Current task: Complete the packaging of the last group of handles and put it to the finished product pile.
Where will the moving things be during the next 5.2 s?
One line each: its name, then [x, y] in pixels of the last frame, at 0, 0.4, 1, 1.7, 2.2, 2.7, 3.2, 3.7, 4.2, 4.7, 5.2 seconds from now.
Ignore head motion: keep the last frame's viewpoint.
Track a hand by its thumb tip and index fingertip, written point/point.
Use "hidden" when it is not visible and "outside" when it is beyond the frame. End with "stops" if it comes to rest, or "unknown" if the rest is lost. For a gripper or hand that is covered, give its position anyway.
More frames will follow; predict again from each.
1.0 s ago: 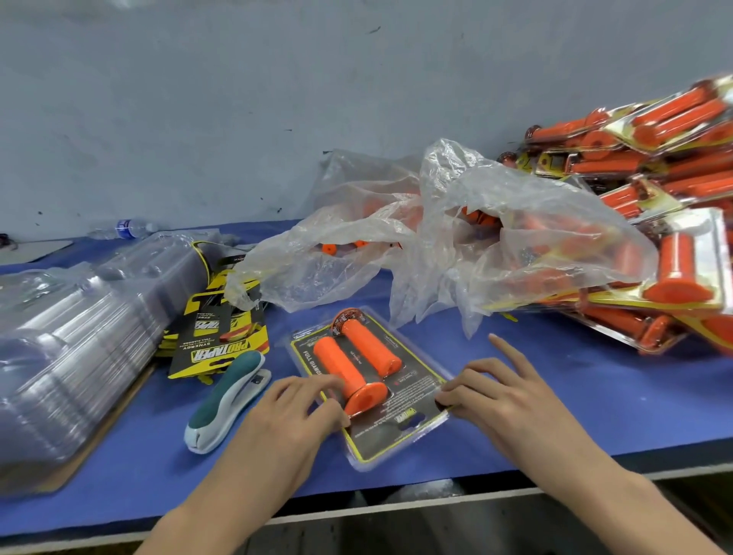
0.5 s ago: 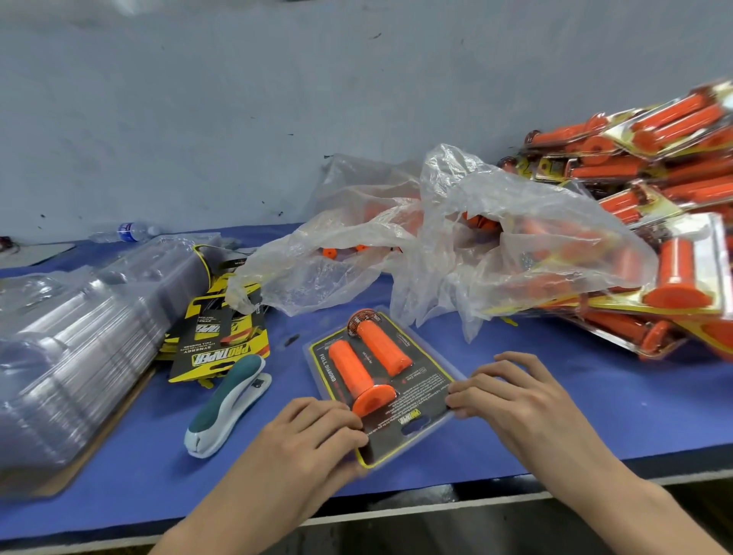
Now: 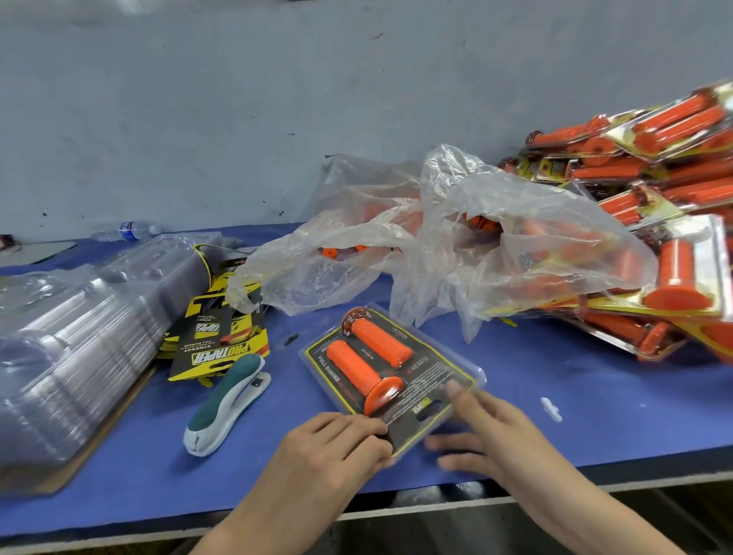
blister pack of orange handle grips: [391, 379] [397, 378] [406, 372] [403, 372] [402, 373] [404, 372] [405, 379] [406, 365] [421, 384] [429, 395] [615, 248]
teal and white stapler: [227, 404] [253, 410] [291, 419] [359, 463] [377, 454] [380, 458] [276, 419] [249, 390] stops
left hand: [391, 458]/[383, 457] [304, 373]/[291, 354] [312, 406]/[294, 387] [390, 392]/[398, 469] [409, 390]/[416, 467] [415, 395]/[417, 458] [312, 380]/[260, 418] [377, 399]/[373, 384] [345, 320]/[367, 326] [344, 290]/[388, 310] [541, 282]/[537, 302]
right hand: [443, 393]/[433, 388] [431, 409]/[416, 405] [421, 411]/[416, 399] [423, 412]/[408, 412] [418, 408]/[403, 413] [414, 398]/[406, 411] [431, 404]/[417, 416] [431, 368]/[419, 375] [496, 322]/[438, 333] [491, 317]/[460, 355] outside/[684, 239]

